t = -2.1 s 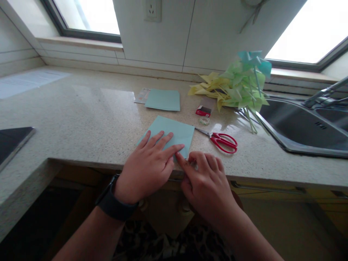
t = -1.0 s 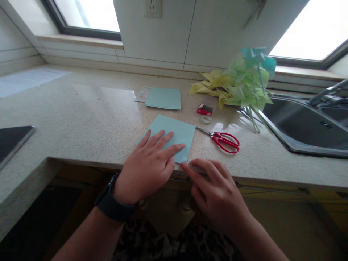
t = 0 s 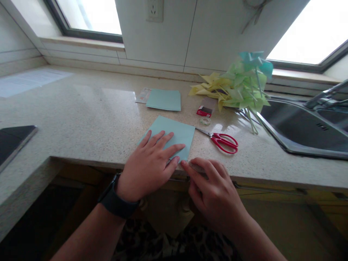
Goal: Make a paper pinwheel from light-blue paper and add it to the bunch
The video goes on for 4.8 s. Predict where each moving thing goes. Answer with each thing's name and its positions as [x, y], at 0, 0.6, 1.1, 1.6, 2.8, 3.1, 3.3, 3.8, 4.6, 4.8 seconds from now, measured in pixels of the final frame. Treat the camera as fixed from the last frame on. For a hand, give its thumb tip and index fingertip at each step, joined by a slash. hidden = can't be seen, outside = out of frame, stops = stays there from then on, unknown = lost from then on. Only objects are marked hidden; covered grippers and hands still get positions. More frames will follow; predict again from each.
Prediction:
left hand: [178, 158]/[184, 146] [177, 157]/[184, 146] [174, 155]/[183, 145] [171, 155]/[183, 143] [166, 158]/[176, 138] stops
right hand: [194, 178]/[182, 162] [193, 177]/[180, 161] [189, 175]/[178, 158] [186, 173]/[178, 153] [174, 174]/[173, 143] [169, 175]/[172, 141] [168, 174]/[171, 140] [175, 186]/[178, 152] [176, 182]/[178, 151] [178, 183]/[178, 151]

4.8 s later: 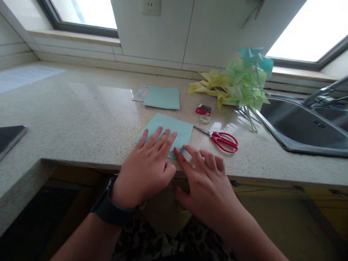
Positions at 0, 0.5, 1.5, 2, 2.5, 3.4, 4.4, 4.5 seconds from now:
left hand: [167, 160]/[176, 136] [168, 164]/[175, 149] [169, 164]/[176, 151] [168, 164]/[175, 150] [169, 164]/[176, 150] [168, 163]/[176, 151] [168, 164]/[174, 148] [168, 164]/[174, 148]
right hand: [177, 184]/[176, 151] [186, 177]/[179, 160] [185, 176]/[179, 160] [180, 173]/[176, 151] [188, 180]/[181, 163] [183, 174]/[177, 155] [179, 174]/[176, 147] [179, 174]/[176, 148]

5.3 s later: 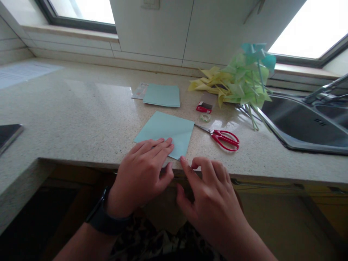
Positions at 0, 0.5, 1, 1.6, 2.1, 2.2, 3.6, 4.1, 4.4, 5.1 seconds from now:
left hand: [169, 163]/[175, 146] [169, 163]/[175, 147] [169, 163]/[175, 146] [170, 165]/[178, 154] [170, 164]/[176, 156] [170, 164]/[177, 156] [167, 164]/[174, 149] stops
right hand: [183, 181]/[181, 160] [180, 177]/[178, 152] [175, 172]/[176, 146] [175, 173]/[175, 146] [185, 171]/[180, 148] [187, 173]/[180, 154] [184, 172]/[176, 147] [183, 173]/[175, 144] [179, 172]/[175, 142] [175, 172]/[173, 141]

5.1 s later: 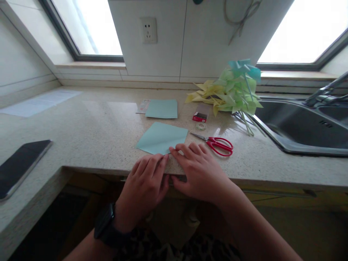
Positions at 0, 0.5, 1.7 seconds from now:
light-blue square paper sheet: [163, 138] [167, 137] [169, 136]
left hand: [165, 175]/[168, 156] [166, 174]/[168, 154] [173, 176]/[170, 149]
right hand: [172, 177]/[170, 149] [179, 175]/[174, 155] [177, 175]/[172, 148]

